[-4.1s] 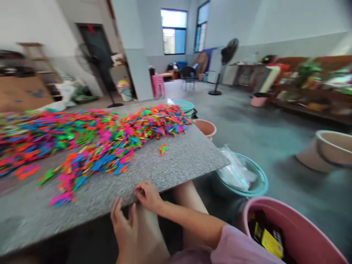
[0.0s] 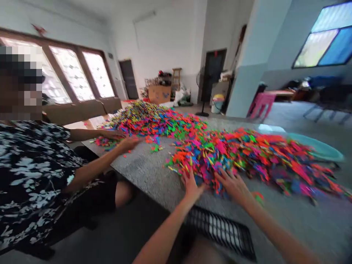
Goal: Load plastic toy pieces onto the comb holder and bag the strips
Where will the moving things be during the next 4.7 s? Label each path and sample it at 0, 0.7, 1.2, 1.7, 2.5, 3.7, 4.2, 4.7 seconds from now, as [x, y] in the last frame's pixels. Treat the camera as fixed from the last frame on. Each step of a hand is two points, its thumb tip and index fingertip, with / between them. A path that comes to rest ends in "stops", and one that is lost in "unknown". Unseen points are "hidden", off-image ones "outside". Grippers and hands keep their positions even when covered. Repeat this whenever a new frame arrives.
black comb holder: [219, 229] [233, 236] [241, 237] [229, 226] hidden [254, 238] [247, 235] [244, 232]
green toy gun with orange tip: hidden hidden hidden [237, 213] [205, 221] [203, 215] [201, 216] [200, 219]
blue toy gun: hidden [267, 211] [267, 211] [267, 211] [267, 211] [288, 230] [240, 217] [201, 207]
left hand: [206, 185]/[190, 168] [203, 205]/[206, 194] [221, 247]/[222, 224] outside/[240, 237] unknown
right hand: [227, 183]/[215, 174] [232, 238]/[222, 219] [177, 199]/[175, 202] [245, 227]/[241, 224] [207, 235]/[205, 222] [284, 225]/[294, 226] unknown

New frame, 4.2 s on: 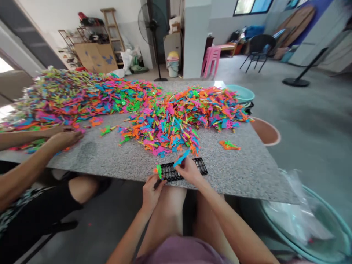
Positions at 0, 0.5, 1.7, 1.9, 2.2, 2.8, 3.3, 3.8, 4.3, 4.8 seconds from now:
heap of colorful plastic toys: [181, 116] [181, 116] [181, 116] [181, 116] [181, 116] [181, 116] [170, 113] [190, 104] stops
blue toy gun: [188, 159] [159, 165] [159, 163] [160, 163] [164, 160] [162, 160] [160, 160] [158, 163] [158, 165] [164, 170]
orange and green toy gun: [229, 145] [229, 145] [227, 135] [147, 89] [79, 122] hidden hidden hidden hidden hidden
green toy gun: [107, 131] [107, 131] [107, 131] [107, 131] [107, 131] [114, 139] hidden hidden hidden hidden
pink and blue toy gun: hidden hidden hidden hidden hidden hidden hidden hidden [209, 170] [189, 171]
left hand: [164, 180]/[163, 178] [164, 181]/[164, 179] [162, 179]/[160, 169] [164, 179]/[160, 169] [170, 179]/[166, 169] [154, 164]/[151, 158] [161, 177]/[159, 169] [158, 186]/[153, 171] [160, 170]/[161, 160] [163, 175]/[168, 158]

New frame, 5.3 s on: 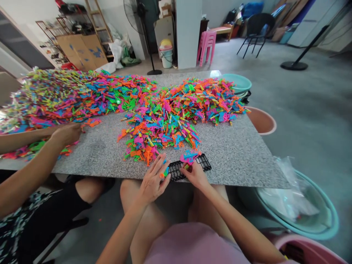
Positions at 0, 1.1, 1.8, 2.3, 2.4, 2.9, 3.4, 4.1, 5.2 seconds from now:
black comb holder: [189, 167] [188, 165] [187, 167] [188, 168] [189, 167] [189, 169] [185, 166] [176, 164] [179, 164]
pink and blue toy gun: [190, 157] [169, 172] [168, 171] [166, 174] [166, 175] [167, 176] [166, 173] hidden hidden
blue and pink toy gun: hidden hidden [208, 144] [179, 152] [174, 153] [165, 166] [166, 166] hidden hidden
orange and blue toy gun: hidden hidden hidden hidden hidden [200, 143] [196, 140] [188, 154] [164, 167]
left hand: [168, 174]/[171, 161] [172, 177]/[174, 167] [169, 177]/[172, 168] [168, 180]/[171, 170] [167, 180]/[170, 171] [168, 179]/[172, 170] [167, 177]/[170, 168] [165, 174]/[166, 168] [166, 173]/[165, 166]
right hand: [180, 169]/[183, 169] [172, 182]/[170, 171] [214, 147]/[218, 146] [178, 158]/[178, 157] [170, 162]/[169, 159] [165, 165]/[162, 161] [204, 144]/[200, 140] [190, 158]/[192, 157] [180, 152]/[181, 146]

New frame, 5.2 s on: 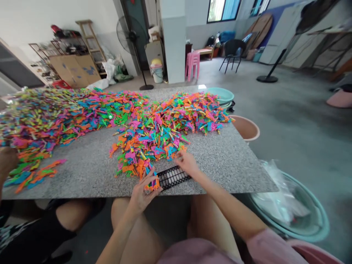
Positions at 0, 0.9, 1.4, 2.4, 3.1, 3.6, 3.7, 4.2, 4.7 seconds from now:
green and orange toy gun: [179, 152] [167, 165] [155, 175] [154, 176] hidden hidden hidden hidden hidden
orange and blue toy gun: hidden hidden hidden [168, 173] [157, 177] [159, 179] hidden hidden hidden
pink and blue toy gun: hidden hidden hidden hidden hidden [181, 151] [181, 151] [198, 152] [163, 165]
blue toy gun: hidden hidden hidden hidden hidden [186, 140] [191, 139] [194, 142] [194, 142]
right hand: [173, 164]/[173, 158] [164, 168]/[161, 165] [156, 173]/[153, 170] [163, 186]/[162, 185] [171, 157]/[165, 154] [190, 146]/[187, 147] [199, 143]/[194, 144] [204, 154]/[206, 154] [159, 173]/[161, 174]

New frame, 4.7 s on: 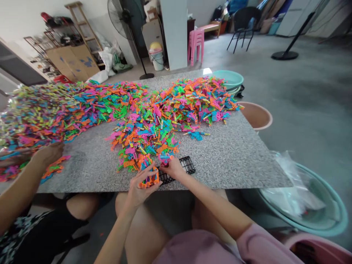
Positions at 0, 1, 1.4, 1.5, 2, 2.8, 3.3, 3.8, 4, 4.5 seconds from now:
pink and blue toy gun: [164, 159] [155, 167] [155, 166] [155, 166] hidden hidden hidden hidden hidden hidden
blue toy gun: [196, 135] [196, 135] [196, 135] [196, 135] [197, 146] [166, 171] [166, 169] [158, 173] [155, 174] [154, 174]
right hand: [160, 168]/[162, 169] [157, 169]/[154, 162] [156, 169]/[152, 165] [160, 165]/[155, 160] [206, 150]/[205, 148] [166, 180]/[165, 178] [165, 179]/[168, 176] [164, 180]/[163, 176] [181, 154]/[178, 150] [183, 139]/[181, 142]

